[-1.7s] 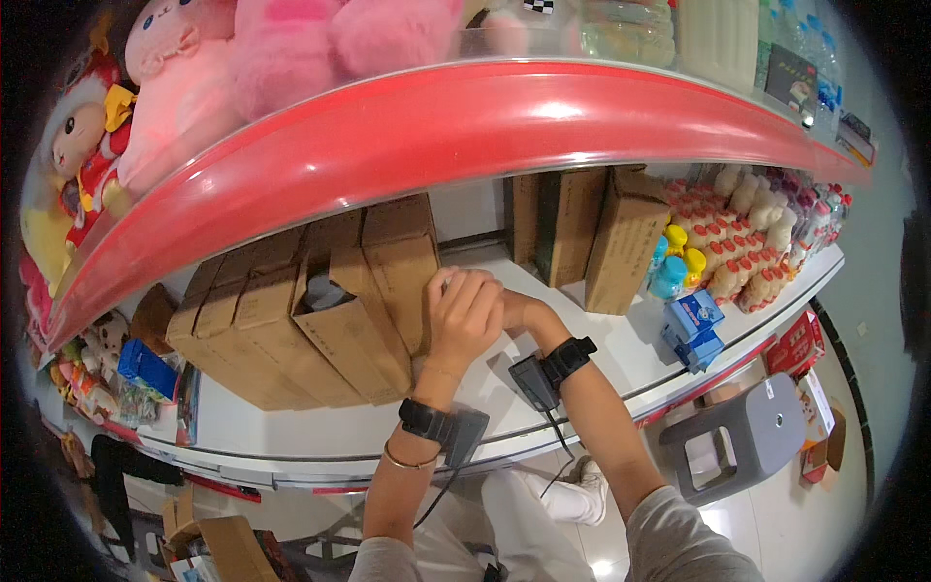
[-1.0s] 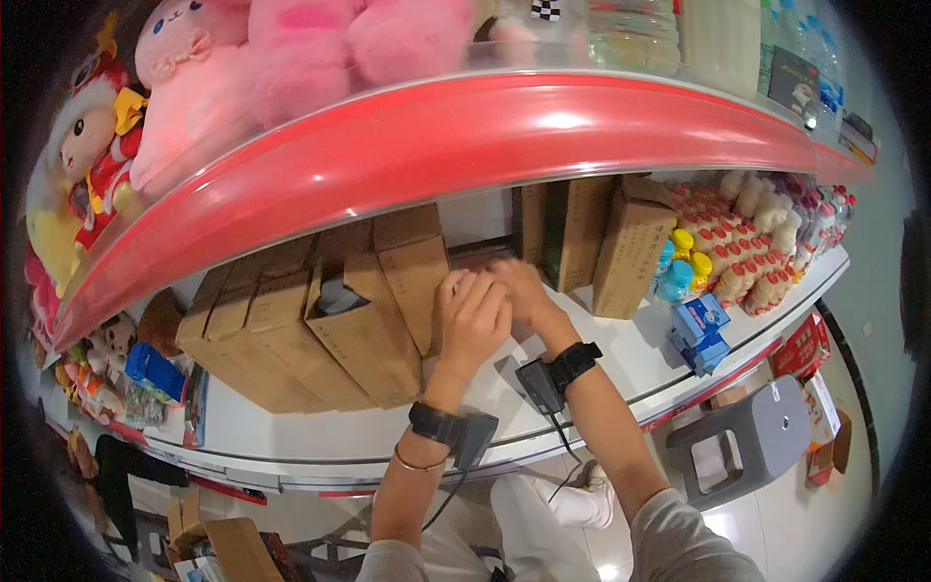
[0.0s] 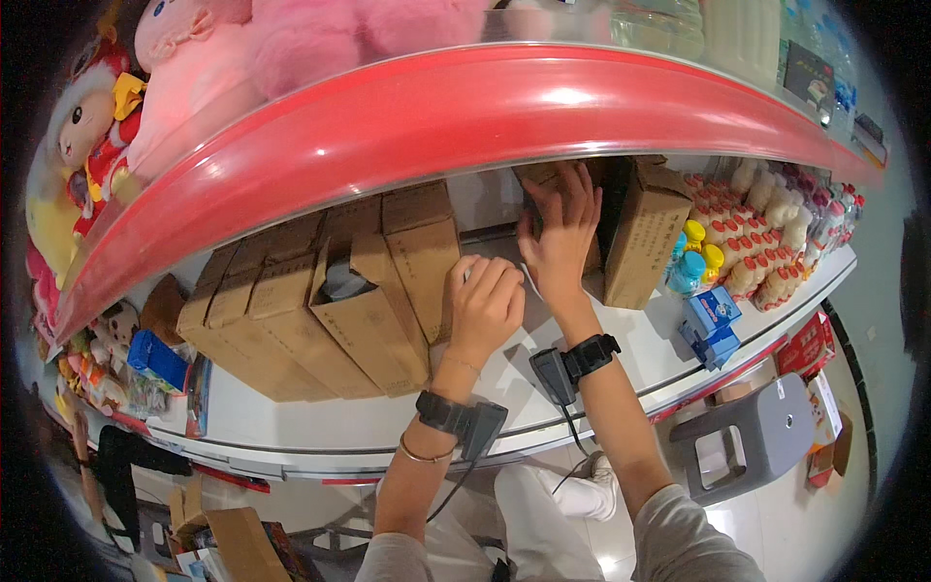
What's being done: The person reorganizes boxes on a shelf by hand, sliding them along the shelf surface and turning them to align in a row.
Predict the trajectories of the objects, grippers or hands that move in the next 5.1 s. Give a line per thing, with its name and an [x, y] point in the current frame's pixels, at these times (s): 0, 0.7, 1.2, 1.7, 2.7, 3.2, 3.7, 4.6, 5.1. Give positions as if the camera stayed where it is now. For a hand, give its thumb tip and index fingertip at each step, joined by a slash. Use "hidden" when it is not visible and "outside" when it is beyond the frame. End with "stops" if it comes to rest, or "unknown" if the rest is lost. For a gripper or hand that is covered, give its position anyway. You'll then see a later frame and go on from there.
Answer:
brown cardboard box with green face: [560, 221] [550, 234] [527, 256] [534, 247] [541, 235] [538, 244] [522, 253] [532, 261] [528, 250]
left hand: [513, 279]/[517, 284] [510, 276]/[515, 251] [533, 264]/[488, 227] [543, 274]/[496, 228] [529, 279]/[517, 233] [549, 288]/[518, 240] [540, 279]/[497, 224] [538, 279]/[532, 245] [524, 262]/[500, 217]
right hand: [535, 217]/[542, 182] [542, 205]/[590, 169] [558, 203]/[547, 190] [562, 196]/[560, 182] [580, 199]/[551, 193] [557, 216]/[518, 219] [546, 216]/[514, 219] [560, 208]/[545, 214] [567, 207]/[552, 214]

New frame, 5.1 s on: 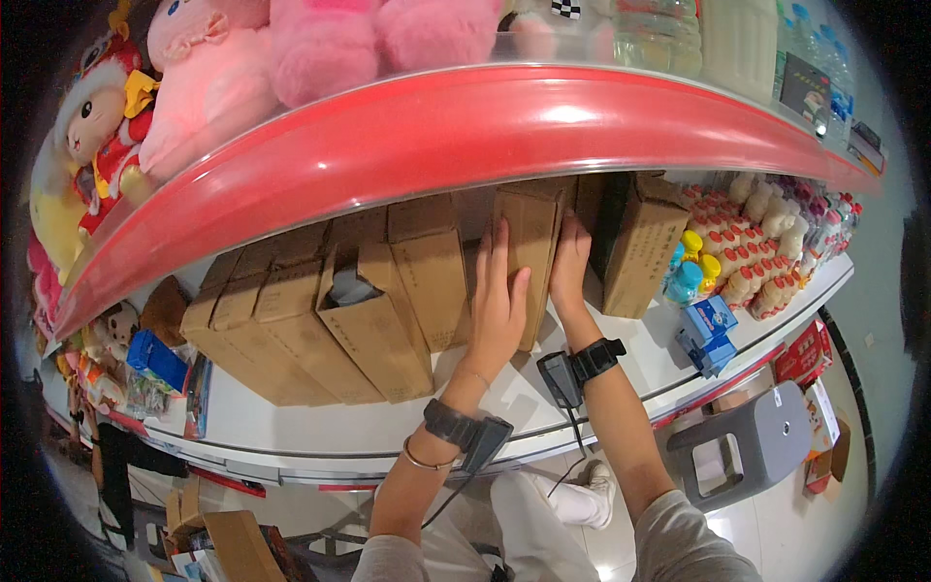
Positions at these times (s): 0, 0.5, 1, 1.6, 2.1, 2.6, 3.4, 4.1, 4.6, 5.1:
brown cardboard box with green face: [528, 259] [539, 248] [566, 240] [577, 252] [498, 260] [505, 269] [437, 302] [428, 307] stops
brown cardboard box with green face: hidden hidden [562, 221] [562, 221] [562, 221] [562, 221] [562, 221] [559, 217] [557, 213] [540, 220]
left hand: [525, 271]/[502, 227] [509, 265]/[491, 229] [531, 278]/[484, 233] [546, 304]/[528, 256] [527, 302]/[533, 260] [532, 297]/[536, 272] [556, 308]/[571, 294] [542, 304]/[545, 289] [537, 273]/[515, 250] [539, 264]/[507, 236]
right hand: [567, 217]/[552, 224] [584, 213]/[565, 212] [571, 213]/[557, 216] [545, 221]/[522, 225] [488, 278]/[495, 243] [505, 268]/[496, 253] [465, 300]/[474, 290] [530, 238]/[570, 215] [527, 246]/[560, 234] [550, 252]/[558, 236]

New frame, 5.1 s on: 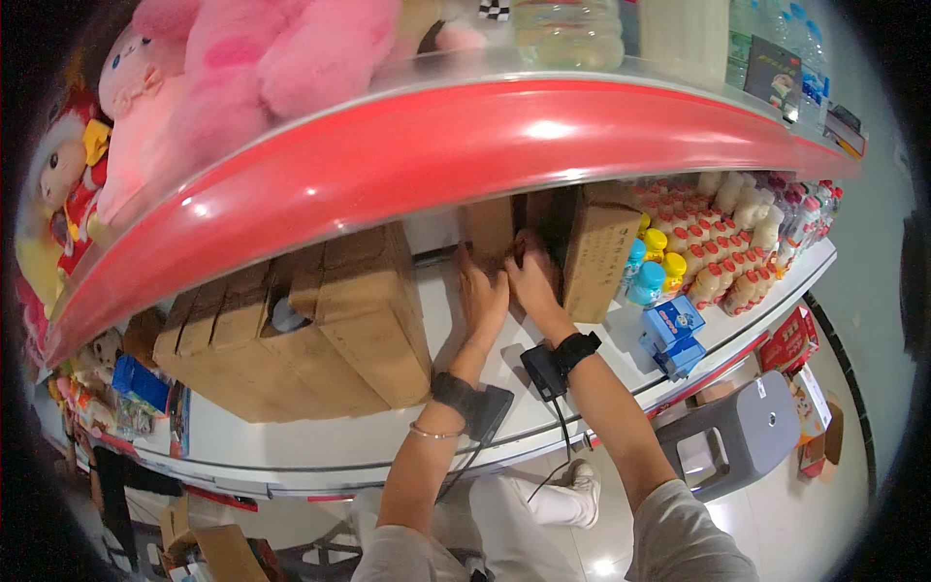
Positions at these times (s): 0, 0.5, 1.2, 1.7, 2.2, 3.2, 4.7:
brown cardboard box with green face: [490, 230] [491, 229] [480, 236] [470, 256] [502, 256] [497, 258] [492, 239]
left hand: [504, 270]/[471, 243] [493, 270]/[473, 244] [501, 267]/[477, 247] [477, 251]/[433, 243] [506, 260]/[476, 234] [515, 264]/[483, 236] [506, 268]/[478, 223]
right hand: [514, 258]/[523, 241] [518, 248]/[524, 232] [489, 270]/[493, 247] [524, 234]/[515, 211] [542, 228]/[549, 198] [557, 222]/[563, 203] [527, 234]/[518, 234]

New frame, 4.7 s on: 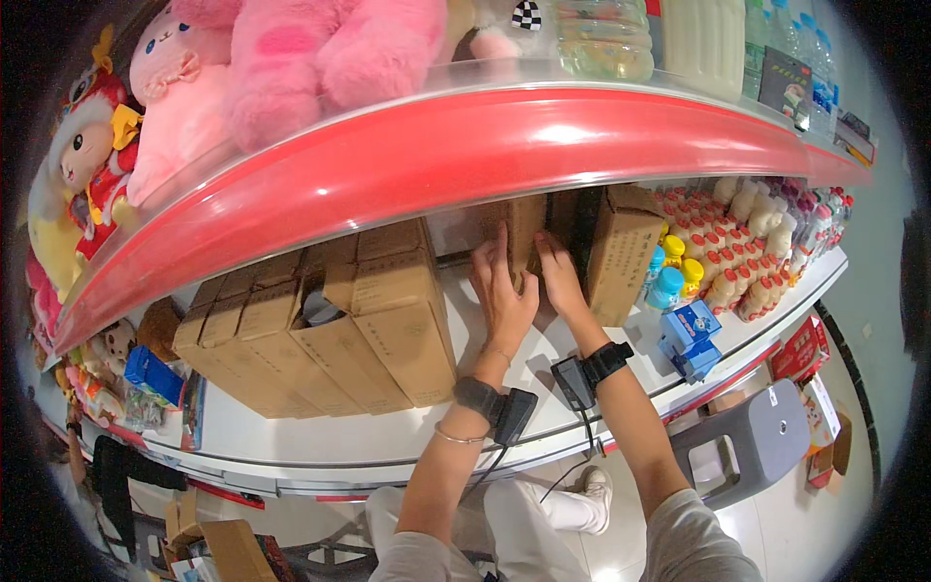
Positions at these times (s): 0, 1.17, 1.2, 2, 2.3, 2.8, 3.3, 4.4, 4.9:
brown cardboard box with green face: [516, 240] [512, 248] [514, 248] [515, 239] [514, 244] [538, 244] [546, 241] [549, 235] [522, 239]
left hand: [521, 272]/[495, 229] [504, 256]/[477, 242] [502, 255]/[475, 241] [535, 262]/[479, 237] [512, 256]/[485, 232] [534, 261]/[496, 236] [538, 265]/[502, 233] [545, 265]/[509, 236] [543, 270]/[486, 237]
right hand: [541, 240]/[532, 240] [554, 234]/[545, 233] [557, 232]/[546, 233] [556, 227]/[552, 217] [554, 226]/[571, 195] [560, 231]/[580, 189] [568, 227]/[576, 196] [569, 225]/[575, 196] [539, 245]/[551, 195]

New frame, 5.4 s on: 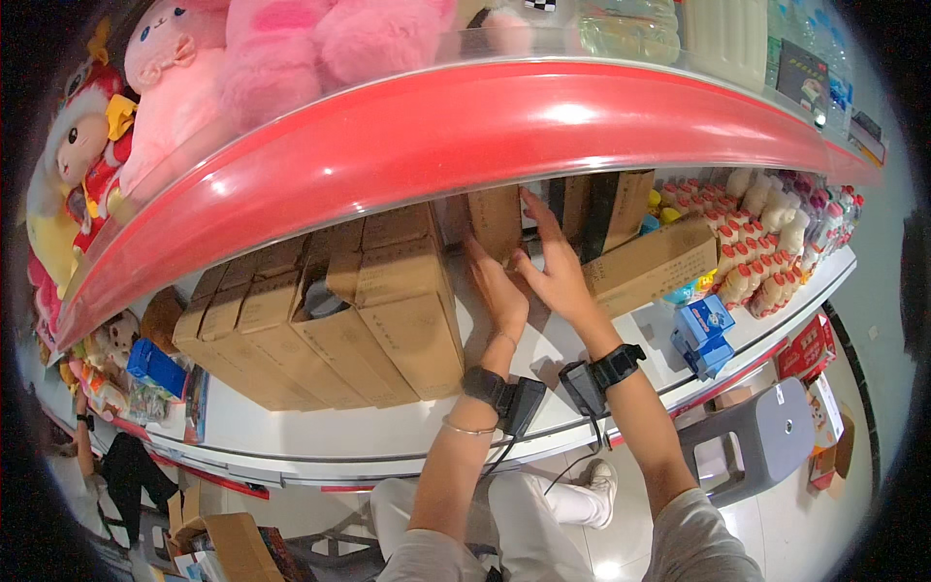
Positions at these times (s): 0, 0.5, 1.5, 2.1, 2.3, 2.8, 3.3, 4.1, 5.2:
brown cardboard box with green face: [492, 223] [474, 224] [501, 226] [502, 225] [504, 223] [507, 229] [496, 240] [503, 236] [541, 234]
brown cardboard box with printed text: [649, 266] [649, 266] [649, 266] [631, 273] [605, 271] [620, 259] [633, 257] stops
left hand: [514, 251]/[474, 228] [495, 265]/[450, 243] [524, 254]/[471, 245] [530, 251]/[471, 249] [527, 254]/[468, 250] [526, 252]/[470, 251] [521, 264]/[471, 251] [525, 259]/[471, 246] [556, 267]/[518, 239]
right hand: [520, 254]/[530, 197] [504, 271]/[511, 232] [626, 222]/[640, 193] [684, 243]/[694, 234] [645, 245]/[665, 216] [628, 222]/[652, 181] [514, 213]/[535, 182] [522, 214]/[540, 177] [561, 206]/[573, 183]

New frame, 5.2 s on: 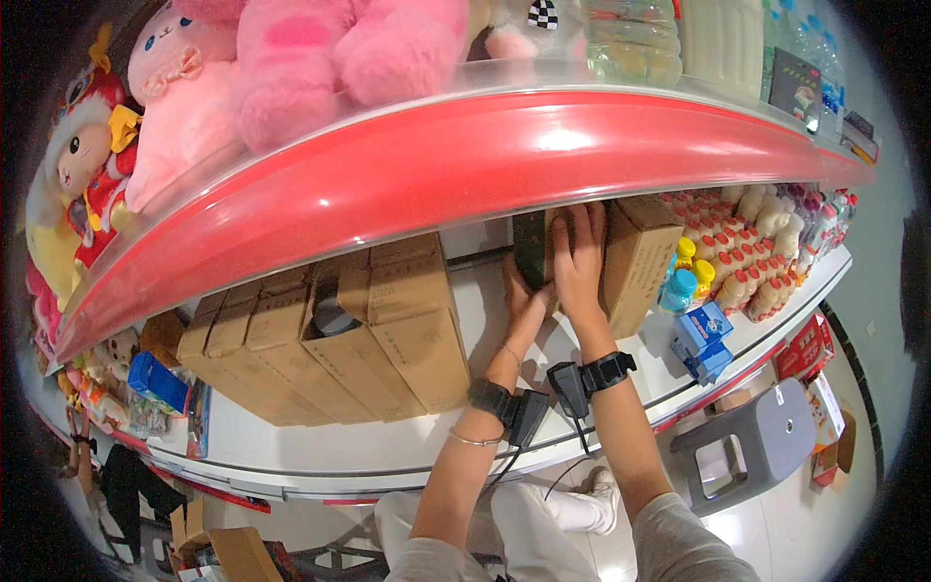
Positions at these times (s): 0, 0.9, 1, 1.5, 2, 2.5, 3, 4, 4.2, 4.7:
brown cardboard box with green face: [541, 247] [511, 251] [506, 253] [476, 253] [467, 258] [459, 266] [467, 259] stops
brown cardboard box with printed text: [639, 265] [639, 265] [639, 265] [639, 265] [639, 265] [639, 265] [648, 269] [553, 274] [546, 273] [558, 267]
left hand: [555, 279]/[517, 252] [517, 269]/[472, 234] [524, 270]/[475, 234] [539, 276]/[486, 252] [518, 337]/[525, 328] [518, 341]/[522, 329] [523, 281]/[491, 256] [541, 268]/[516, 250] [535, 267]/[507, 249] [545, 270]/[514, 249]
right hand: [562, 221]/[573, 197] [511, 234]/[521, 197] [509, 234]/[519, 195] [490, 233]/[485, 198] [462, 216]/[462, 200] [475, 256]/[466, 210] [571, 235]/[568, 216] [588, 231]/[561, 224] [589, 228]/[582, 208] [574, 244]/[587, 215]

